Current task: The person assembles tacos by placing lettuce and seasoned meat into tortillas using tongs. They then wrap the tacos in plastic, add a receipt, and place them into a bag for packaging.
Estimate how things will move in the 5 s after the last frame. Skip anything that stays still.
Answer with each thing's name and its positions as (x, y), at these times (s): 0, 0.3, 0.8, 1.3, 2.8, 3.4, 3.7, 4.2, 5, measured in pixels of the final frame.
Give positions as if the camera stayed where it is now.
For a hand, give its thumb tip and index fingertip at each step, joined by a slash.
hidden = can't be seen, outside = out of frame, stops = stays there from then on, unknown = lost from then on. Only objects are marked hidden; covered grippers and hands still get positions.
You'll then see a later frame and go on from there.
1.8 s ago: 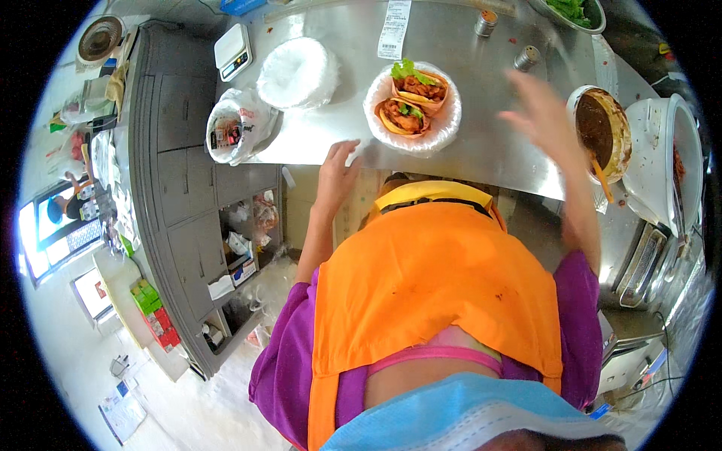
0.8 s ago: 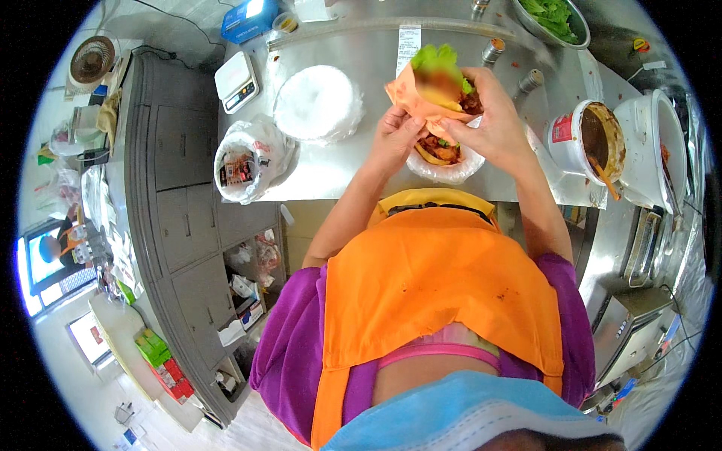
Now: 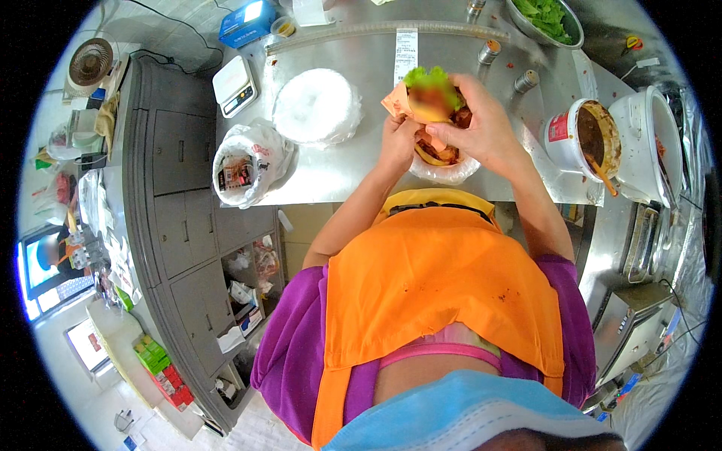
taco with large lettuce leaf in paper sleeve: (431, 99) (437, 92) (438, 94) (469, 82) (442, 117) stops
left hand: (422, 117)/(424, 103) (423, 122)/(425, 101) (430, 121)/(429, 99) (417, 143)/(412, 107) (432, 164)/(429, 131) (390, 185)/(379, 162) (401, 180)/(392, 156) (415, 184)/(408, 156) (377, 154)/(370, 139)
right hand: (432, 127)/(444, 85) (437, 114)/(451, 75) (440, 119)/(448, 75) (467, 101)/(477, 68) (449, 126)/(441, 106) (506, 153)/(502, 159) (463, 169)/(472, 140) (453, 166)/(461, 137) (513, 126)/(507, 121)

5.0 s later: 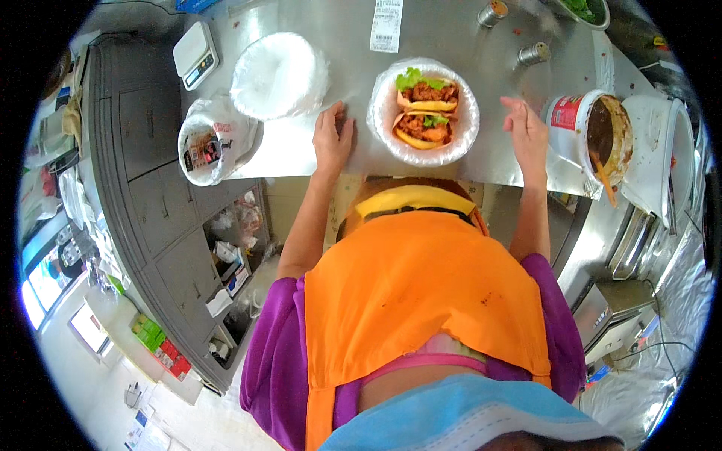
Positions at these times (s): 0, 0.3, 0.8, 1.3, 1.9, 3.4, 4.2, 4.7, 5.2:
steel shaker with orange-stained top: (492, 14) (492, 14) (492, 14) (492, 14) (491, 34) (478, 118) (456, 111) (472, 139) (442, 153)
left hand: (350, 122)/(343, 106) (352, 116)/(347, 102) (357, 122)/(348, 108) (359, 122)/(346, 108) (357, 119)/(345, 105) (368, 198)/(368, 177) (457, 165)/(466, 100) (458, 198)/(482, 152) (447, 200)/(473, 152)
right hand: (512, 106)/(506, 98) (500, 55)/(524, 37) (489, 28)/(517, 20) (479, 26)/(504, 12) (479, 44)/(493, 25) (468, 131)/(486, 92) (469, 121)/(475, 84) (481, 144)/(494, 109) (451, 156)/(460, 122)

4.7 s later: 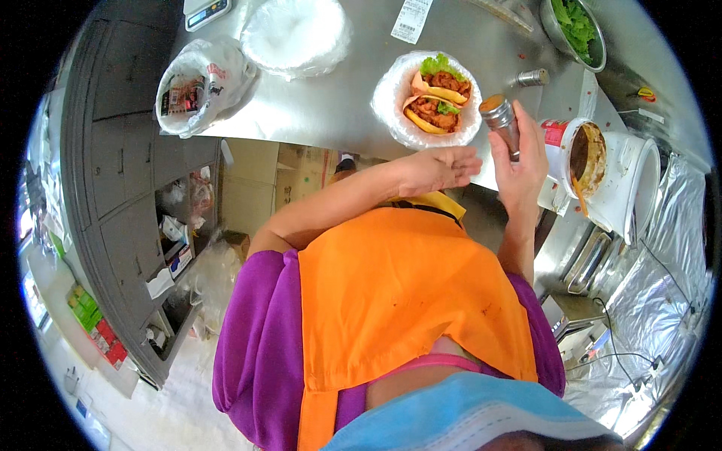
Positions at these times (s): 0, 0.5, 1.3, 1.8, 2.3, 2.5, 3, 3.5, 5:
steel shaker with orange-stained top: (501, 122) (473, 128) (499, 44) stops
steel shaker with silver top: (532, 78) (532, 78) (532, 78) (525, 75) (488, 93) (483, 92) (465, 125) (460, 115) (526, 90)
left hand: (454, 186)/(477, 149) (448, 185)/(477, 144) (446, 174)/(457, 153) (462, 164)/(471, 140) (471, 150)/(483, 110) (464, 153)/(474, 106) (457, 184)/(478, 143) (449, 181)/(473, 146) (406, 58)/(408, 44)
right hand: (493, 135)/(514, 105) (463, 140)/(482, 110) (484, 71)/(492, 67) (513, 78)/(522, 65) (482, 108)/(494, 73) (481, 105)/(493, 72) (477, 138)/(495, 103) (466, 126)/(483, 91) (481, 88)/(481, 89)

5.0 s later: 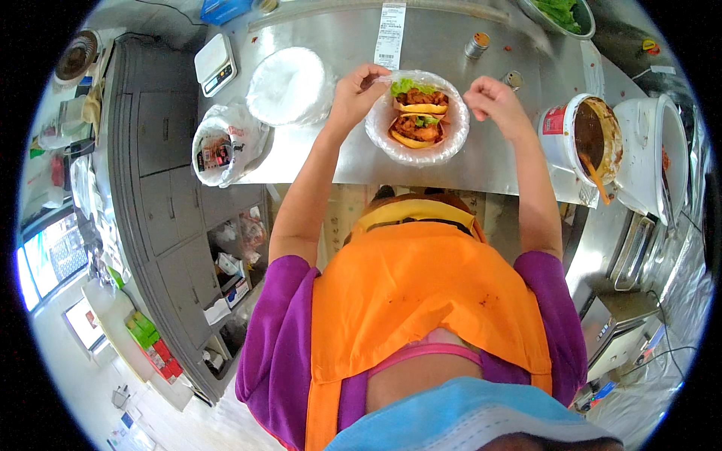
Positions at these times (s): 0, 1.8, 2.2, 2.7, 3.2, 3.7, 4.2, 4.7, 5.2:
left hand: (386, 87)/(385, 74) (430, 78)/(434, 66) (447, 75)/(452, 71) (445, 64)/(445, 66) (399, 59)/(406, 47) (424, 79)/(433, 72) (437, 68)/(447, 68) (429, 98)/(449, 82) (442, 83)/(445, 82)
right hand: (467, 96)/(469, 95) (449, 123)/(445, 115) (451, 83)/(438, 84) (439, 100)/(435, 94) (432, 96)/(439, 73) (438, 81)/(428, 76) (448, 81)/(435, 85) (445, 103)/(444, 97) (450, 98)/(462, 105)

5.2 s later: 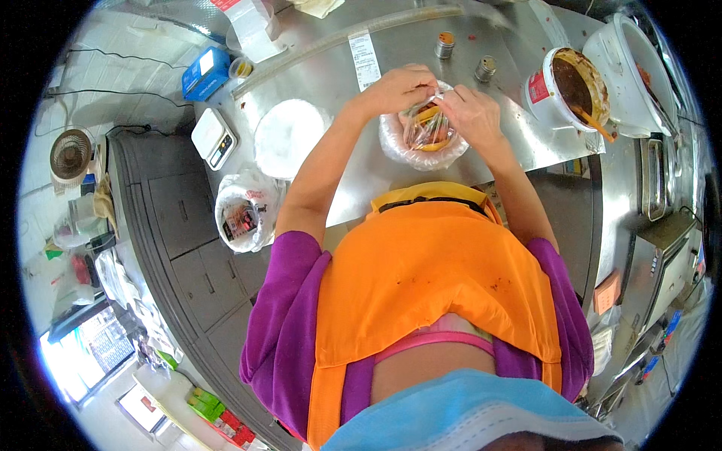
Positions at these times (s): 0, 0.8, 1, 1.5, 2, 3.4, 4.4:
taco with large lettuce leaf in paper sleeve: (420, 109) (420, 109) (420, 109) (420, 109) hidden (412, 107) (205, 222)
taco with meat and small lettuce piece: (430, 132) (430, 132) (430, 132) (430, 132) (430, 132) (424, 133) (215, 234)
clear thin plastic bag: (425, 125) (423, 122) (424, 123) (423, 124) (426, 130) (421, 124) (216, 224)
left hand: (429, 92)/(431, 89) (405, 83)/(402, 83) (402, 86)/(398, 85) (433, 89)/(433, 87) (432, 98)/(435, 92) (412, 148)/(387, 103) (242, 215)/(217, 208)
right hand: (441, 102)/(454, 105) (439, 112)/(436, 114) (443, 106)/(438, 114) (432, 105)/(434, 100) (442, 107)/(441, 102) (434, 141)/(395, 106) (249, 215)/(203, 206)

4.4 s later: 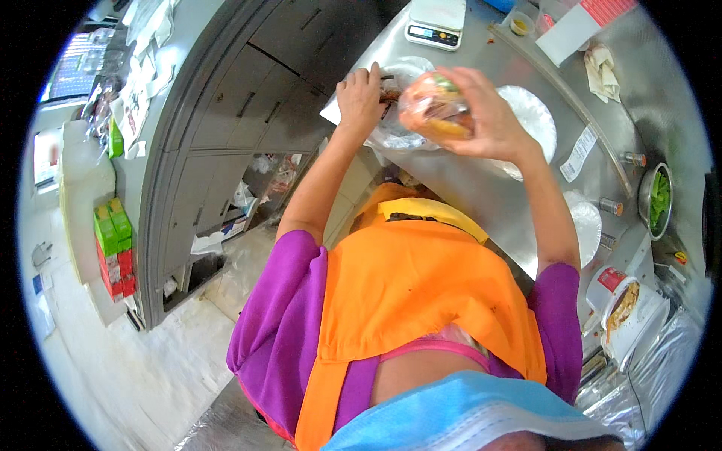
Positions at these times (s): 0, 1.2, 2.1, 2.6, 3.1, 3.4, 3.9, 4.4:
taco with large lettuce leaf in paper sleeve: (438, 92) (404, 94) (396, 92) hidden hidden hidden hidden hidden
taco with meat and small lettuce piece: (440, 120) (412, 118) (408, 115) hidden hidden hidden hidden hidden
clear thin plastic bag: (437, 107) (409, 106) (403, 103) hidden hidden hidden hidden hidden
white printed plastic carrier bag: (393, 110) (420, 102) (401, 100) (409, 107) (407, 106) (405, 102) (399, 113) (409, 102)
left hand: (384, 98)/(377, 65) (407, 117)/(378, 68) (356, 117)/(335, 86) (406, 55)/(408, 35) (397, 58)/(416, 44) (416, 67)/(421, 28) (400, 63)/(407, 74) (371, 62)/(371, 72)
right hand: (457, 140)/(445, 76) (437, 51)/(437, 52) (446, 56)/(441, 58) (406, 62)/(402, 43) (405, 65)/(407, 65) (404, 51)/(397, 51) (407, 68)/(403, 62) (454, 108)/(465, 118)

